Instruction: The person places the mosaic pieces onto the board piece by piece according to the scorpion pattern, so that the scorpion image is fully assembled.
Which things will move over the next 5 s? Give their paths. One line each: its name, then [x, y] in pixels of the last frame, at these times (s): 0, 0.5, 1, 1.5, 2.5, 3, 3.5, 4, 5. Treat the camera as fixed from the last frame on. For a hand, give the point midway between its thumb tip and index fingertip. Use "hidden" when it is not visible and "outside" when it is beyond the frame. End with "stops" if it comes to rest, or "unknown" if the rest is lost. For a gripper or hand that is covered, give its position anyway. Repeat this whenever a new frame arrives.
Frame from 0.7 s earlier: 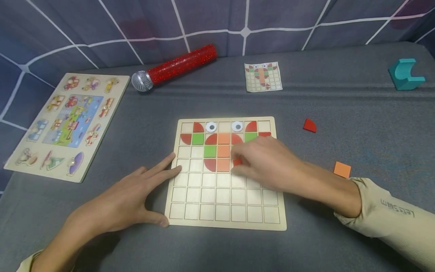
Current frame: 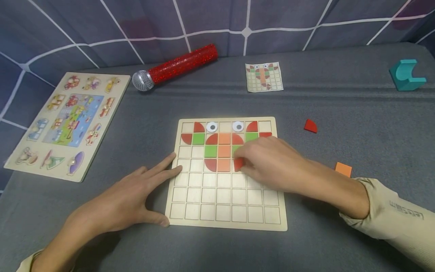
orange square mosaic piece: [343, 170] [343, 170] [343, 170] [343, 170] [343, 170] [343, 170] [342, 171] [314, 168] [225, 179]
right hand: [238, 167] [239, 167] [239, 166] [238, 166] [281, 164] [336, 165] [339, 171] [313, 174] [227, 184]

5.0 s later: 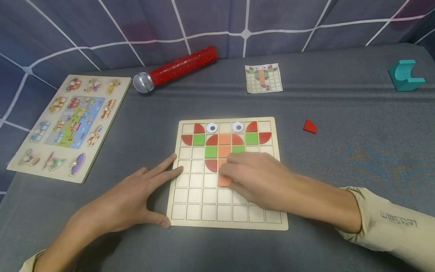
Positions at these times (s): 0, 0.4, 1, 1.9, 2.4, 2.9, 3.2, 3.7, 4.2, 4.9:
red quarter-circle mosaic piece: [310, 127] [310, 127] [310, 127] [310, 127] [308, 127] [304, 132] [290, 143] [244, 185] [223, 195] [225, 197]
right hand: [226, 185] [224, 185] [231, 184] [302, 129] [303, 130] [302, 131] [285, 145] [241, 191] [230, 203] [226, 205]

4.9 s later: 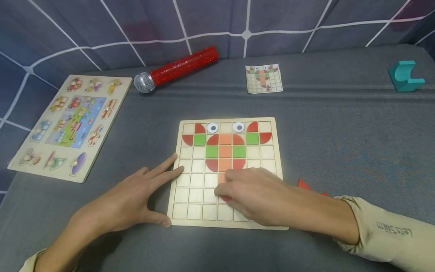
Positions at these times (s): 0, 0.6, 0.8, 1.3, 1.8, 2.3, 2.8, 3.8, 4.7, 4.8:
red triangle mosaic piece: [302, 184] [302, 184] [302, 184] [302, 184] [302, 184] [301, 186] [283, 189] [239, 203] stops
right hand: [227, 205] [230, 203] [234, 200] [262, 196] [292, 195] [296, 194] [280, 195] [234, 207] stops

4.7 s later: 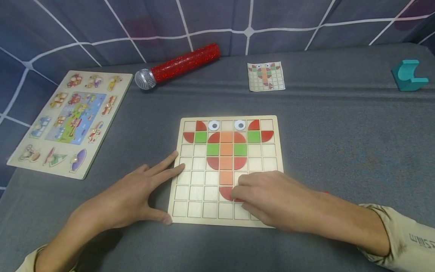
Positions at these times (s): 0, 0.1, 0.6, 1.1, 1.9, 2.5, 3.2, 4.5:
red triangle mosaic piece: [327, 192] [327, 192] hidden hidden [321, 196] [295, 203] [244, 213] [240, 208]
right hand: [237, 206] [237, 207] [242, 205] [276, 200] [313, 195] [290, 210] [243, 221] [240, 209]

